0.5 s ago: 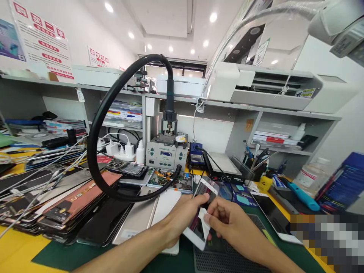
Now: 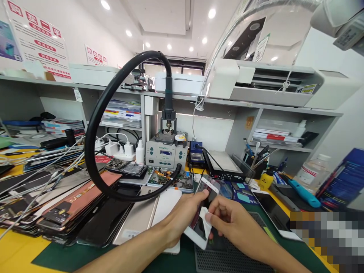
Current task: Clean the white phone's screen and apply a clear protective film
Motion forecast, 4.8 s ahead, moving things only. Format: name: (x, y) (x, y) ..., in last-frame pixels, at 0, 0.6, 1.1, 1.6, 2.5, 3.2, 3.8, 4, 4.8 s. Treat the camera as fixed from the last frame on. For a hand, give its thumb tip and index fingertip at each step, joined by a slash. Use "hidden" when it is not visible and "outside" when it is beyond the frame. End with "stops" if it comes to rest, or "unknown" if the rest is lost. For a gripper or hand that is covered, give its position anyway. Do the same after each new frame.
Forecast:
white smartphone: (202, 212) (201, 212) (203, 212) (205, 214) (211, 221) (211, 224) (207, 204) (208, 205) (196, 196)
small white cleaning wipe: (205, 221) (206, 220) (212, 200) (216, 195) (217, 190) (213, 191) (191, 218) (196, 207) (182, 222)
left hand: (209, 190)/(217, 210) (203, 186)/(217, 209) (206, 186)/(217, 213) (205, 184)/(217, 213) (206, 186)/(220, 232) (208, 187)/(223, 210) (197, 181)/(216, 200) (197, 180)/(216, 197) (186, 172)/(206, 187)
right hand: (206, 213)/(210, 220) (205, 212)/(208, 219) (213, 194)/(217, 201) (217, 190)/(220, 196) (217, 194)/(217, 193) (222, 195)/(213, 195) (201, 222)/(194, 227) (205, 211)/(195, 210) (194, 224)/(186, 224)

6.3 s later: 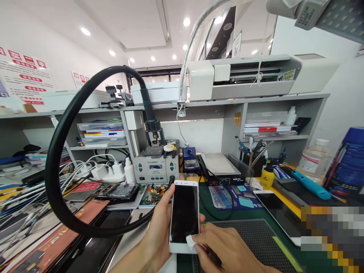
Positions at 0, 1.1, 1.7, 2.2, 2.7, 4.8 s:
white smartphone: (185, 214) (190, 231) (193, 235) (202, 241) (206, 244) (193, 232)
small white cleaning wipe: (191, 241) (198, 210) (204, 199) (200, 205) (200, 208) outside
left hand: (177, 185)/(199, 203) (182, 190)/(207, 210) (183, 194)/(211, 240) (196, 205)/(220, 225) (203, 213)/(224, 224) (183, 200)/(203, 224)
right hand: (203, 243)/(196, 248) (208, 214)/(200, 213) (211, 203)/(205, 203) (211, 212)/(203, 210) (210, 212)/(201, 211) outside

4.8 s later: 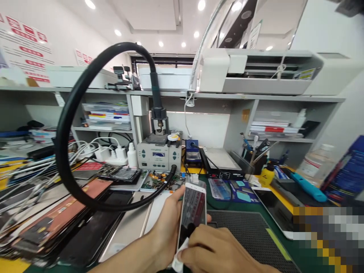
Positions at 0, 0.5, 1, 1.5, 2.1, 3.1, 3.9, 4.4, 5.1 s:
white smartphone: (193, 216) (189, 214) (183, 205) (183, 204) (183, 206) (189, 216) (193, 224) (195, 226) (202, 231)
small white cleaning wipe: (179, 261) (186, 262) (188, 244) (191, 241) (191, 236) (198, 210) (210, 192) (211, 189) (209, 193)
left hand: (185, 187)/(203, 210) (179, 182)/(202, 205) (172, 175)/(198, 197) (171, 173)/(198, 194) (172, 174)/(198, 194) (184, 178)/(204, 189) (185, 183)/(214, 220) (183, 187)/(213, 216) (201, 191)/(222, 226)
right hand: (189, 256)/(181, 259) (199, 249)/(191, 262) (201, 240)/(194, 248) (203, 238)/(197, 247) (204, 236)/(196, 241) (206, 215)/(202, 218) (209, 192)/(213, 196) (209, 186)/(213, 194) (206, 191)/(210, 198)

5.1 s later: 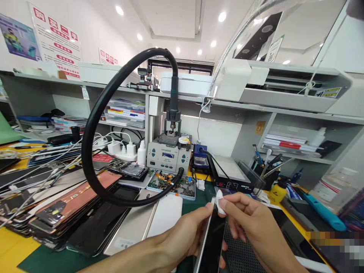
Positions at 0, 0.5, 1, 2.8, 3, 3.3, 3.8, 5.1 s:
white smartphone: (212, 240) (208, 240) (204, 241) (197, 224) (195, 221) (192, 213) (191, 211) (197, 224)
small white cleaning wipe: (220, 202) (219, 202) (210, 216) hidden (196, 255) (200, 248) (195, 242) (209, 203)
left hand: (214, 198)/(233, 238) (203, 193)/(224, 253) (195, 191)/(217, 253) (189, 185)/(213, 226) (189, 182)/(210, 216) (187, 180)/(206, 205) (186, 178)/(207, 202) (191, 184)/(218, 221)
right hand: (218, 199)/(219, 207) (218, 201)/(218, 203) (212, 219)/(207, 218) unknown

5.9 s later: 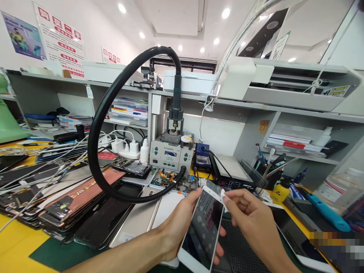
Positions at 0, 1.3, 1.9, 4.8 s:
white smartphone: (204, 229) (208, 238) (206, 239) hidden
small white cleaning wipe: (224, 198) (215, 204) (205, 226) hidden
left hand: (197, 187)/(226, 231) (202, 187)/(230, 237) (205, 188)/(232, 230) unknown
right hand: (223, 195)/(225, 197) (216, 199)/(213, 197) (207, 227)/(203, 230) (253, 103)/(240, 101)

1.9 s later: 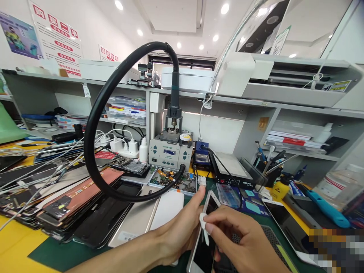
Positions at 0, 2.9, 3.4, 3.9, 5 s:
white smartphone: (205, 237) hidden hidden (193, 200) (210, 221)
small white cleaning wipe: (204, 224) hidden hidden (204, 228) (226, 198)
right hand: (205, 225)/(202, 228) (252, 99)/(239, 97) unknown

